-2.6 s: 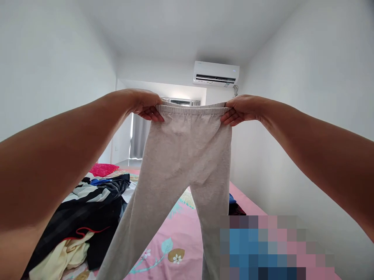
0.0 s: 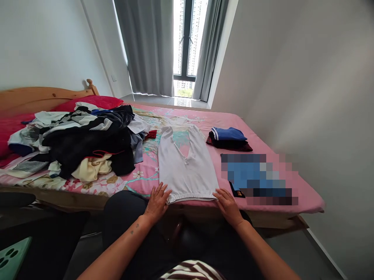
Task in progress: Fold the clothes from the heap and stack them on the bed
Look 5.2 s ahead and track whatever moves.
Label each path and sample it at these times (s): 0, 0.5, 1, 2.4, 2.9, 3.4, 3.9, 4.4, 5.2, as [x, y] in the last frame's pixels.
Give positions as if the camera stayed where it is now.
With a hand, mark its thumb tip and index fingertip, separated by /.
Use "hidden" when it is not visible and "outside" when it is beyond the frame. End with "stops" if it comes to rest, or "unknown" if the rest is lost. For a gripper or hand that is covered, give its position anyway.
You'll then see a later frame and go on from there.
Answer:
light grey trousers: [186, 170] [187, 171] [187, 170] [175, 164] [174, 168] [174, 169] [175, 168] [179, 174] [203, 189]
left hand: [164, 202]/[172, 192] [163, 202]/[169, 189] [165, 203]/[174, 195] [183, 178]/[183, 182] [186, 192]/[187, 184] [188, 195]/[186, 184] [189, 201]/[194, 191] [194, 210]/[201, 201] [194, 169]/[196, 172]
right hand: [218, 200]/[213, 194] [218, 203]/[214, 197] [218, 203]/[214, 197] [196, 179]/[193, 178] [189, 195]/[186, 186] [191, 196]/[187, 188] [192, 188]/[196, 185] [202, 186]/[200, 186] [236, 226]/[234, 222]

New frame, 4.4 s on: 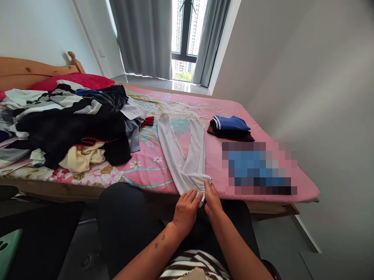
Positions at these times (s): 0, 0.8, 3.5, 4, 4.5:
light grey trousers: [180, 165] [206, 181] [326, 175] [284, 140] [221, 172]
left hand: [195, 202]/[203, 194] [195, 160]/[198, 163] [214, 217]/[217, 208] [172, 182]/[171, 185] [154, 156]/[154, 157]
right hand: [205, 179]/[202, 178] [243, 222]/[240, 217] unknown

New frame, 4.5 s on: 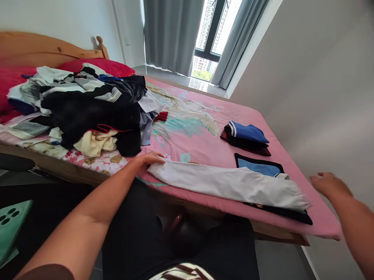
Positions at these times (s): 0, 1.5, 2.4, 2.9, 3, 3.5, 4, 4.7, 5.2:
light grey trousers: [234, 184] [234, 184] [233, 185] [234, 185] [234, 186] [235, 186] [235, 187] [224, 184] [225, 182]
left hand: [165, 154]/[164, 154] [161, 166]/[160, 161] [153, 169]/[151, 169] unknown
right hand: [300, 172]/[302, 175] [172, 175]/[170, 169] [172, 174]/[170, 171] [174, 174]/[171, 171] [174, 174]/[171, 170] [173, 174]/[170, 169] [172, 175]/[170, 169] [160, 183]/[155, 182] [161, 186]/[154, 185]

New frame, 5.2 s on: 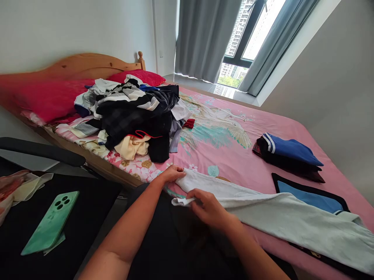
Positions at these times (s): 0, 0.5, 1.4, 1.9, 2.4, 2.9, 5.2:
light grey trousers: [278, 215] [274, 214] [275, 217] [275, 215] [276, 216] [274, 206] [205, 221]
left hand: [189, 176]/[187, 177] [185, 177]/[190, 177] [189, 180]/[187, 179] [189, 178]/[188, 177] [186, 176]/[188, 163] [189, 165]/[189, 167] unknown
right hand: [195, 202]/[188, 200] [192, 175]/[191, 174] [208, 169]/[209, 167] [205, 171]/[206, 170] [199, 173]/[197, 170] [197, 170]/[197, 163] outside/[301, 267]

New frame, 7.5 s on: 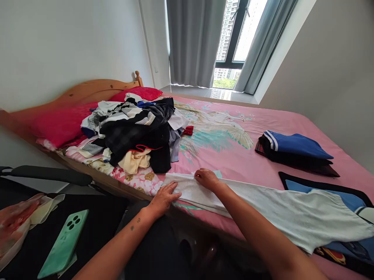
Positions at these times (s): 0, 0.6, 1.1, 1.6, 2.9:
light grey trousers: [263, 205] [258, 205] [256, 202] [250, 198] [265, 201]
left hand: [169, 198]/[181, 195] [168, 198]/[181, 195] [172, 189]/[180, 183] [175, 188]/[181, 181] [211, 193]/[216, 193]
right hand: [197, 176]/[195, 178] [192, 176]/[191, 176] [186, 183]/[183, 181] [256, 223]/[256, 212] [239, 191]/[231, 190]

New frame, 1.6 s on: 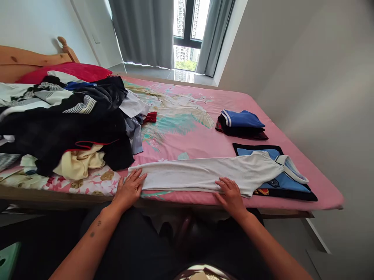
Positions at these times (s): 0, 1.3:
light grey trousers: [210, 173] [221, 172]
left hand: [140, 184]/[146, 175] [177, 178]/[182, 177]
right hand: [216, 192]/[215, 183] [201, 169]/[195, 170]

